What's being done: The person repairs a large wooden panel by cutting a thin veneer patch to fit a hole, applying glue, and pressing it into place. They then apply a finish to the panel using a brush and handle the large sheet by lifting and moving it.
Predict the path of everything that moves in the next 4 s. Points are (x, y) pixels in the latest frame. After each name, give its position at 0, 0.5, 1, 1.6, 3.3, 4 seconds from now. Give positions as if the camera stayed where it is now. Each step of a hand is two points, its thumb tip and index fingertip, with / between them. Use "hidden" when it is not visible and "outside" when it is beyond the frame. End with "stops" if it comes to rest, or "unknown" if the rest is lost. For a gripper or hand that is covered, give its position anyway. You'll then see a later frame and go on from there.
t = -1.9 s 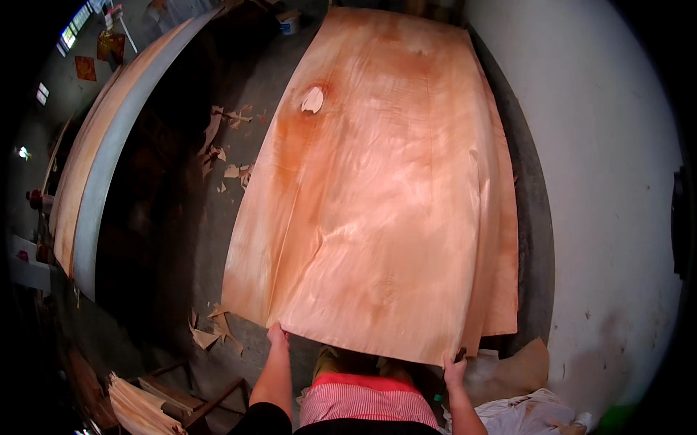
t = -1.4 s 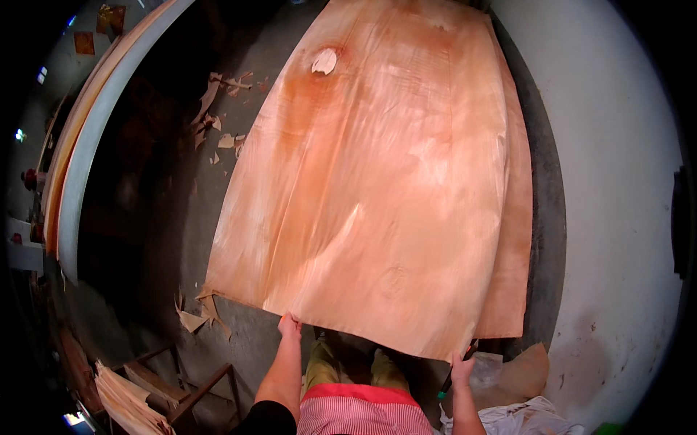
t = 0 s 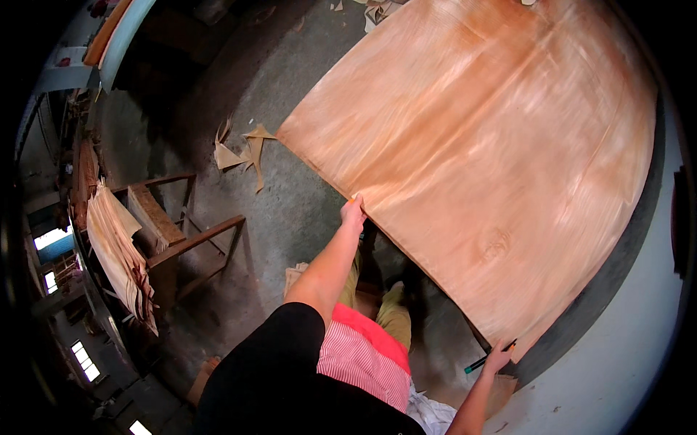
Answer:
large veneer sheet with oval patch: (495, 136) (489, 138) (487, 139) (491, 195) (560, 112) (560, 112)
long black rod: (476, 364) (477, 366) (474, 364) (459, 358) (590, 275) (537, 222)
black utility knife: (509, 346) (508, 347) (504, 346) (489, 346) hidden hidden
left hand: (358, 195)/(360, 197) (361, 198)/(364, 200) (358, 202)/(362, 205) (370, 207)/(376, 204) (277, 199)/(274, 187) (215, 205)/(217, 197)
right hand: (502, 338)/(511, 343) (502, 341)/(511, 346) (496, 340)/(508, 343) (480, 338)/(489, 341) (411, 380)/(407, 380) (352, 355)/(348, 357)

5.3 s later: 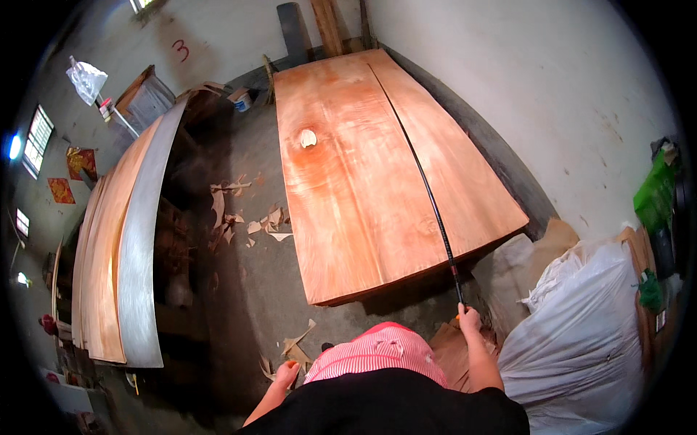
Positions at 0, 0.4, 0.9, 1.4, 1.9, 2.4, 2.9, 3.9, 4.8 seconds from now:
long black rod: (427, 187) (378, 191) (358, 190) (354, 162) stops
black utility knife: hidden hidden hidden (334, 274) (298, 208) (300, 191) (297, 175) (306, 174) (300, 183)
left hand: (297, 364)/(294, 363) (294, 362)/(291, 362) (236, 350)/(237, 351) (227, 319)/(227, 322) (209, 250)/(211, 254) (237, 182)/(237, 185) (290, 156)/(294, 155) (298, 163)/(298, 164) (229, 184)/(231, 187)
right hand: (461, 306)/(465, 314) (429, 306)/(432, 316) (400, 315)/(407, 319) (330, 276)/(336, 280) (296, 209)/(298, 210) (296, 193)/(300, 194) (294, 175)/(295, 178) (303, 175)/(304, 177) (298, 184)/(299, 187)

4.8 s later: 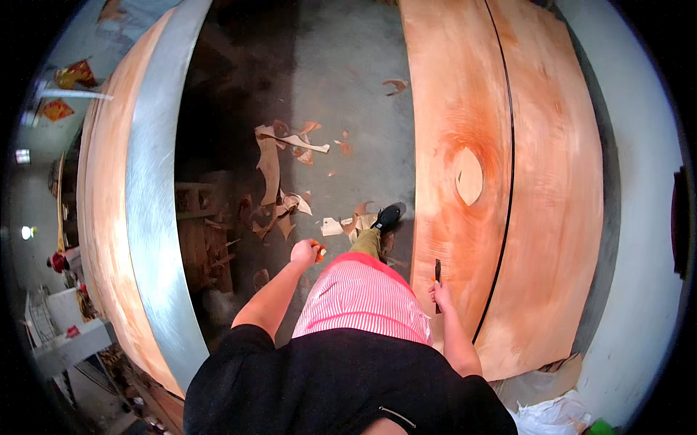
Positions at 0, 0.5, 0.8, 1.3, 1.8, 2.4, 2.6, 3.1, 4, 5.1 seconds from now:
black utility knife: (438, 277) (439, 285) (406, 250) (314, 262) (198, 251) (147, 191) (143, 187) (125, 189) (130, 156) (152, 152)
large veneer sheet with knot hole: (112, 217) (112, 217) (112, 217) (112, 217) (112, 217) (112, 217) (135, 251) (135, 250) (126, 217) (118, 252)
left hand: (318, 248)/(321, 250) (276, 288)/(273, 283) (260, 298)/(255, 295) (217, 321)/(221, 316) (197, 328)/(201, 323) (152, 314)/(157, 305) (149, 310)/(152, 307) (140, 310)/(145, 309) (150, 325)/(151, 321) (169, 332)/(172, 328)
right hand: (436, 282)/(434, 282) (436, 287)/(437, 288) (407, 257)/(408, 255) (317, 270)/(323, 270) (201, 258)/(203, 259) (145, 196)/(148, 199) (138, 191)/(141, 193) (126, 194)/(128, 195) (129, 161)/(131, 161) (152, 163)/(154, 160)

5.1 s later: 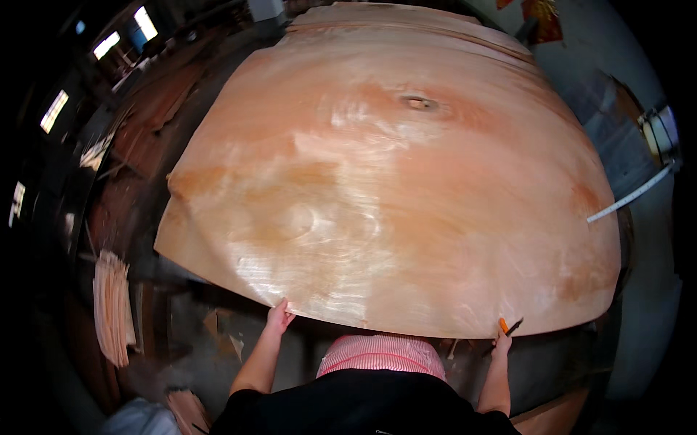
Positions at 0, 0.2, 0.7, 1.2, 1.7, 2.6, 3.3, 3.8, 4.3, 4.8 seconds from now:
black utility knife: (510, 331) (513, 319) (514, 302) (508, 305) (458, 269) (432, 149) (426, 184) (326, 227) (245, 251) (179, 257)
large veneer sheet with knot hole: (387, 179) (367, 174) (363, 166) (377, 160) (364, 145) (374, 142) (353, 159) (331, 147) stops
left hand: (282, 299)/(287, 299) (284, 307)/(288, 307) (285, 323)/(289, 325) (308, 336)/(310, 347) (303, 278)/(307, 284) (341, 155)/(325, 143) (330, 198)/(320, 188) (172, 289)/(188, 275) (45, 327)/(32, 291) unknown
right hand: (499, 325)/(500, 321) (502, 320)/(502, 317) (505, 307)/(505, 306) (503, 310)/(502, 308) (459, 277)/(457, 275) (442, 152)/(444, 154) (426, 186)/(429, 187) (336, 232)/(332, 224) (248, 254)/(247, 250) (181, 257)/(180, 257)

